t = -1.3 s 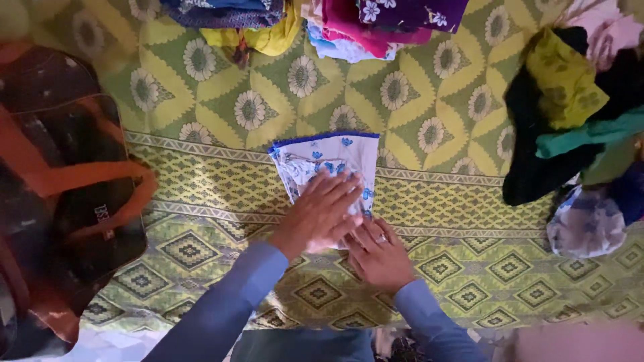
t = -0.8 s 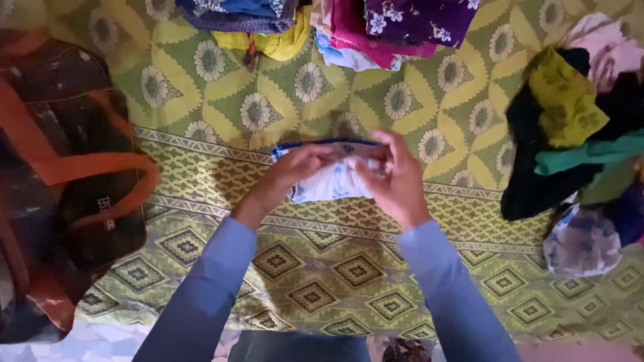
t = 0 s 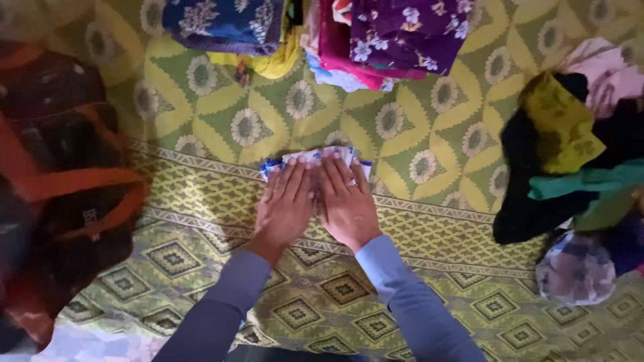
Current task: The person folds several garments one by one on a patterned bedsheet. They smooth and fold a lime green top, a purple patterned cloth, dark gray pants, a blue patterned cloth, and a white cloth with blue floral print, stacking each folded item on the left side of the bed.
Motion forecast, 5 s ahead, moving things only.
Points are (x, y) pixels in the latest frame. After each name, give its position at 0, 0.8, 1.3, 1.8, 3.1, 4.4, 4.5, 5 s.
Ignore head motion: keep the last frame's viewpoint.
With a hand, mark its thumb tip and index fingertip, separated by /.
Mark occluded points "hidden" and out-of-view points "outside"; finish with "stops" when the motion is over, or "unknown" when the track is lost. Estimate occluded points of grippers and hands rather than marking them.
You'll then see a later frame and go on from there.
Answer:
white blue-floral cloth with blue trim: (316, 175) (314, 176) (327, 177) (305, 173) outside hidden hidden hidden
white blue-floral garment: (576, 269) (576, 269) (576, 269) (576, 269) (576, 269) (576, 269) (576, 269) (509, 302)
left hand: (312, 193)/(306, 169) (309, 196)/(299, 161) (315, 172)/(284, 143) (300, 195)/(286, 175) (291, 29)/outside (317, 116)/(331, 82) (406, 244)/(423, 222) (468, 273)/(466, 267)
right hand: (318, 196)/(321, 167) (317, 195)/(334, 157) (344, 178)/(393, 163) (350, 161)/(364, 126) outside (446, 283)/(463, 272) (497, 285)/(516, 276) (474, 342)/(479, 328)

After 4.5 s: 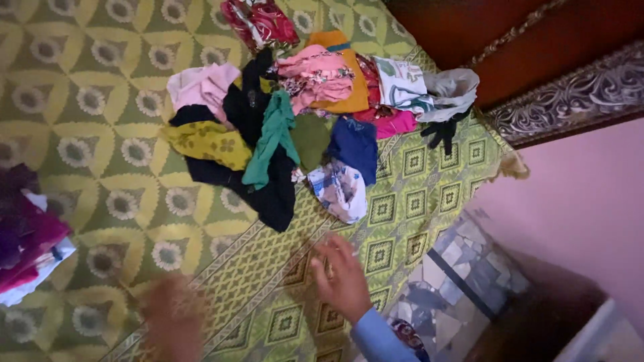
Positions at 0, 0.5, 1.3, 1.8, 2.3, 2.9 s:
white blue-floral garment: (338, 191) (334, 264) (245, 320) outside outside outside
left hand: (237, 308)/(230, 283) (317, 263)/(318, 256) (296, 357)/(289, 345) outside outside outside
right hand: (314, 264)/(316, 246) (345, 316)/(335, 305) (269, 358)/(265, 351) outside outside (284, 231)/(274, 231)

